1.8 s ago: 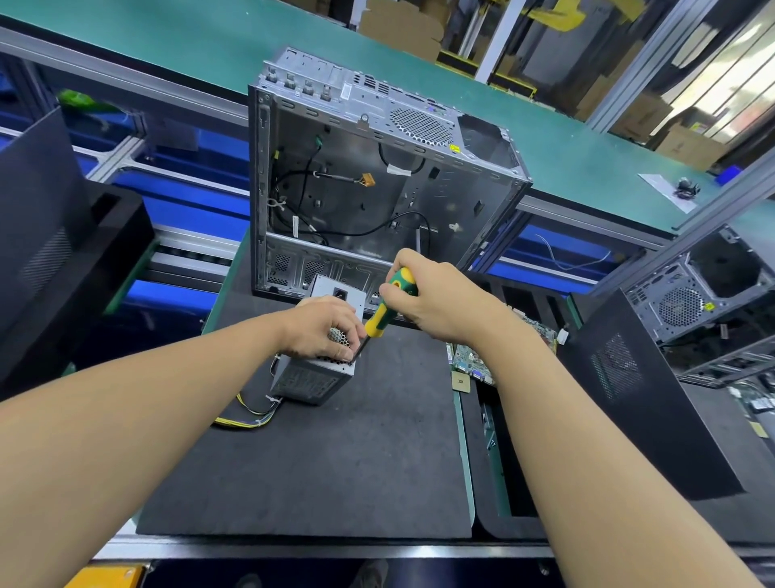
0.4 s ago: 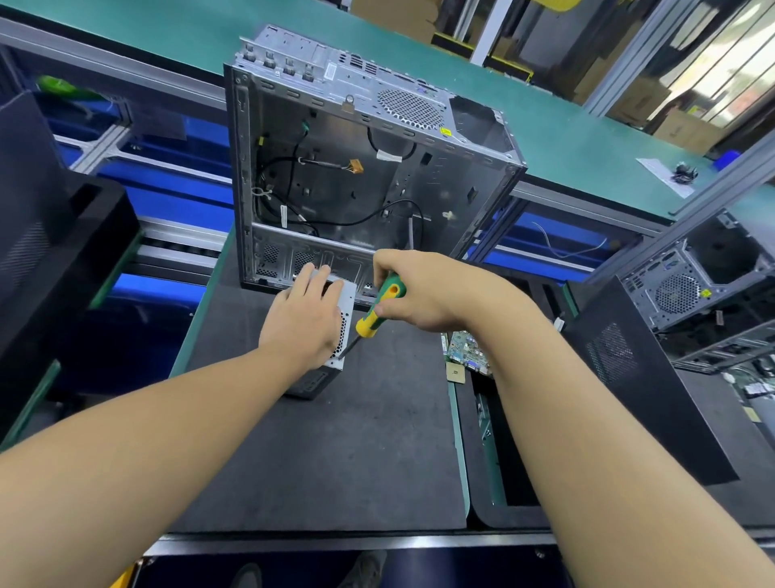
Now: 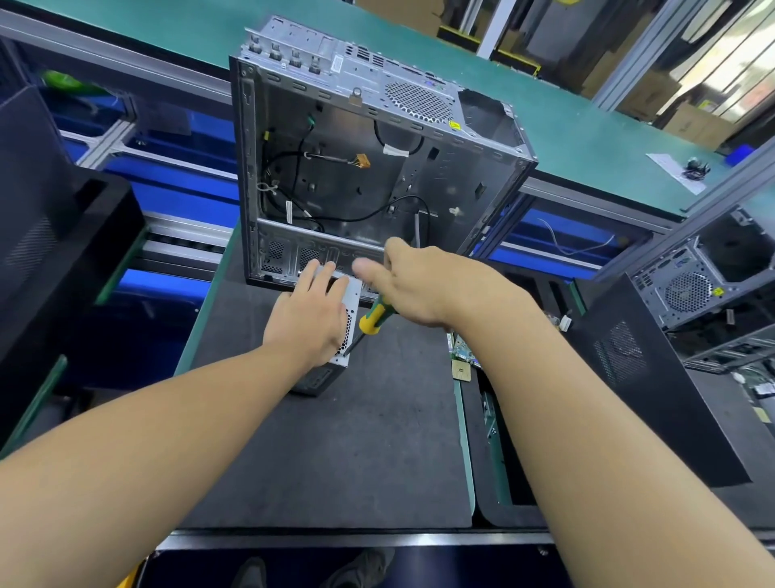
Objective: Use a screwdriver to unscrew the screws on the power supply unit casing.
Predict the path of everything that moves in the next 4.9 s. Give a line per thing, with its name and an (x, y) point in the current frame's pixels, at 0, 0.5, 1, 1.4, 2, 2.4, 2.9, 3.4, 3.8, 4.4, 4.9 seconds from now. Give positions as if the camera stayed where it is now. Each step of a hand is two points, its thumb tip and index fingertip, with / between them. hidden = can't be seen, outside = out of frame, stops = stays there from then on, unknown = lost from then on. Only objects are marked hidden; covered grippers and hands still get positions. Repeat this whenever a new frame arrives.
right hand: (359, 268)/(392, 275) (379, 284)/(380, 274) (372, 271)/(397, 276) (374, 285)/(381, 282) (375, 276)/(377, 277) (374, 283)/(374, 277) (375, 298)/(371, 291) (373, 273)/(387, 270) (359, 257)/(388, 260) (362, 254)/(388, 260) (361, 255)/(382, 265)

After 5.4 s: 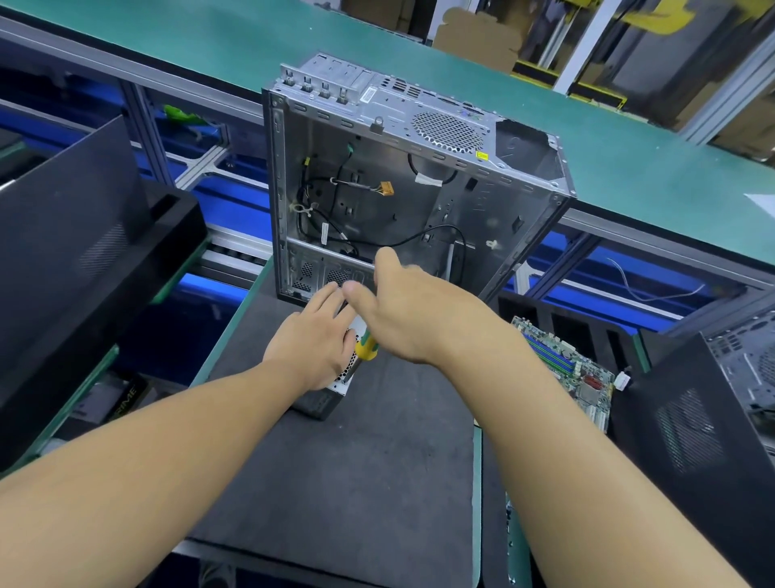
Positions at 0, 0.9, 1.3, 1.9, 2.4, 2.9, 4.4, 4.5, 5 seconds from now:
right hand: (354, 282)/(381, 291) (359, 307)/(362, 298) (366, 301)/(366, 297) (366, 311)/(369, 301) (368, 311)/(370, 294) (347, 311)/(360, 288) (356, 319)/(343, 301) (336, 313)/(345, 305) (359, 307)/(369, 291)

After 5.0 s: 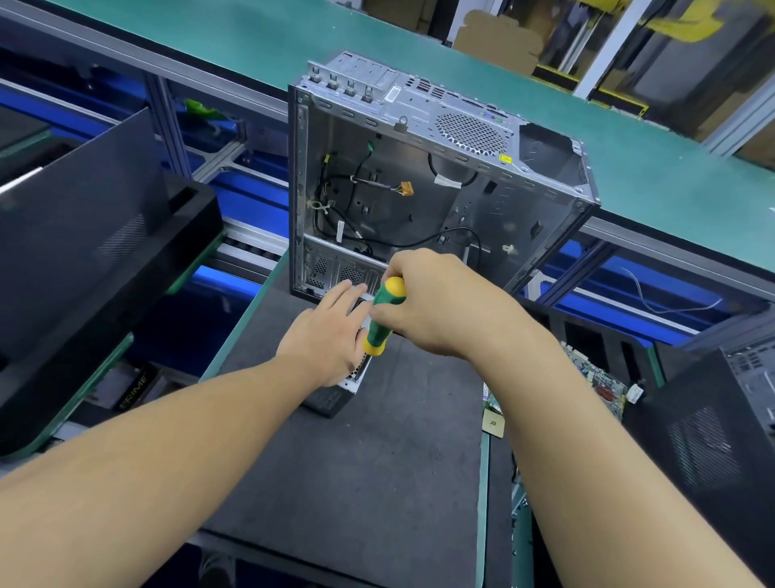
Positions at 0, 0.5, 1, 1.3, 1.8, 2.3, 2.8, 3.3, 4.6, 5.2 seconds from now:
green and yellow screwdriver: (378, 333) (375, 334) (375, 340) (371, 349) (375, 344) (377, 342) (378, 346) (391, 343) (451, 428) (452, 434)
left hand: (356, 332)/(368, 300) (355, 333)/(364, 305) (353, 333)/(368, 301) (350, 338)/(366, 307) (352, 338)/(358, 335) (372, 349)/(376, 369) (365, 385)/(365, 378) (371, 380)/(361, 379) (441, 409)/(444, 408) (506, 429)/(510, 437)
right hand: (376, 306)/(387, 291) (372, 297)/(362, 292) (379, 295)/(383, 296) (368, 297)/(379, 299) (359, 286)/(382, 293) (365, 289)/(383, 293) (371, 296)/(384, 298) (406, 312)/(388, 298) (442, 450)/(453, 436) (443, 445)/(444, 426)

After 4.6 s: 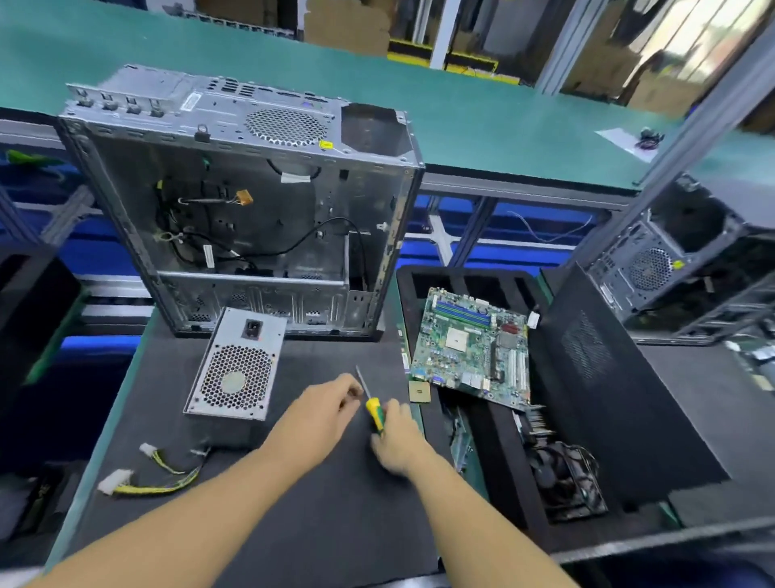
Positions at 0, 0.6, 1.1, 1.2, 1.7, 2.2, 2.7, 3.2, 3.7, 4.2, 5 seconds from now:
green and yellow screwdriver: (375, 412) (379, 417) (383, 420) (379, 409) (377, 408) (376, 410) (360, 426) (299, 435) stops
power supply unit: (236, 376) (236, 376) (236, 376) (236, 376) (236, 376) (236, 376) (257, 374) (261, 377) (241, 392) (208, 381) (220, 423)
grey metal power supply cover: hidden hidden hidden hidden hidden hidden hidden hidden hidden (193, 342) (221, 412)
left hand: (354, 400)/(357, 398) (422, 395)/(427, 401) (410, 379)/(396, 396) (372, 411)/(364, 394) (347, 462)/(353, 403) (330, 371)/(327, 327) (284, 387)/(290, 330) (262, 369)/(255, 331) (217, 354)/(225, 408) (209, 358)/(196, 360) (238, 440)/(204, 362)
right hand: (375, 435)/(383, 418) (376, 430)/(376, 411) (376, 438)/(388, 407) (376, 439)/(387, 412) (371, 437)/(382, 413) (372, 436)/(382, 416) (359, 408)/(368, 415) (270, 325)/(298, 314) (266, 330)/(276, 337) (255, 343)/(257, 355) (221, 389)/(256, 346)

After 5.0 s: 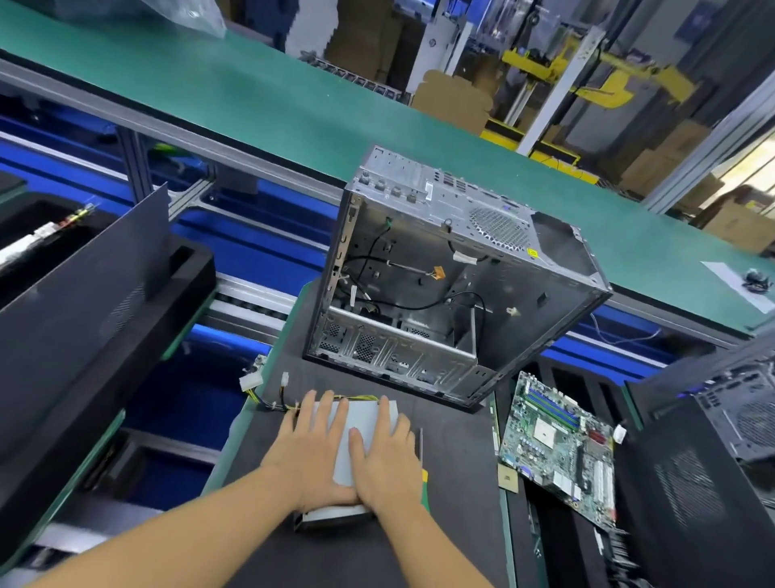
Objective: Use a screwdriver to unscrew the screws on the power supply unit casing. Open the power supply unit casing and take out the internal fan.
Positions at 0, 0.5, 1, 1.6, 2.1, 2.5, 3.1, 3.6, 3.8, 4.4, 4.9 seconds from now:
power supply unit: (348, 461) (345, 464) (345, 463) (345, 464) (346, 464) (353, 468) (345, 471) (321, 462) (318, 455) (331, 445) (332, 446)
grey metal power supply cover: (351, 451) (346, 457) (347, 455) (347, 456) (348, 456) (355, 462) (347, 466) (319, 420) (321, 402) (380, 370) (394, 378)
left hand: (371, 486)/(341, 397) (344, 523)/(352, 412) (345, 522)/(353, 419) (346, 519)/(352, 422) (344, 520)/(354, 415) (339, 524)/(361, 419) (325, 525)/(352, 421) (285, 477)/(306, 373) (283, 473)/(283, 380) (308, 438)/(285, 414) (310, 439)/(286, 411)
right hand: (356, 428)/(386, 394) (356, 427)/(383, 394) (356, 425)/(383, 392) (359, 425)/(386, 394) (358, 428)/(384, 397) (381, 424)/(384, 404) (353, 528)/(349, 412) (320, 466)/(344, 395) (323, 435)/(342, 394) (425, 362)/(414, 359) (441, 368)/(433, 369)

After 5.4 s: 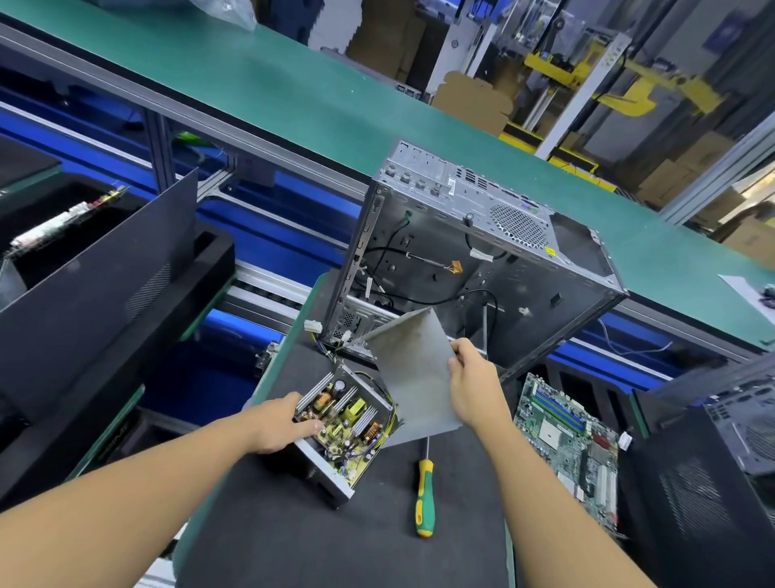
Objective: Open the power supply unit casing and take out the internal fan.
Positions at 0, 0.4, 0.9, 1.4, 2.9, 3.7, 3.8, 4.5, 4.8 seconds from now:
grey metal power supply cover: (412, 373) (417, 376) (417, 374) (423, 364) (571, 558) (567, 533) (567, 532) (573, 522) (586, 526)
green motherboard: (568, 446) (568, 446) (568, 446) (568, 446) (568, 446) (564, 436) (562, 435) (566, 429) (566, 429)
left hand: (322, 421)/(299, 397) (355, 410)/(351, 397) (368, 438)/(382, 426) (354, 384)/(365, 387) (464, 488)/(469, 495) (456, 486)/(460, 492) (456, 487)/(459, 493) (460, 462)/(471, 471) (461, 414)/(463, 416)
right hand: (454, 360)/(442, 358) (447, 376)/(442, 368) (446, 370)/(436, 355) (445, 390)/(444, 370) outside (569, 576)/(567, 560) (569, 574)/(568, 562) (601, 522)/(584, 537) (484, 453)/(492, 468)

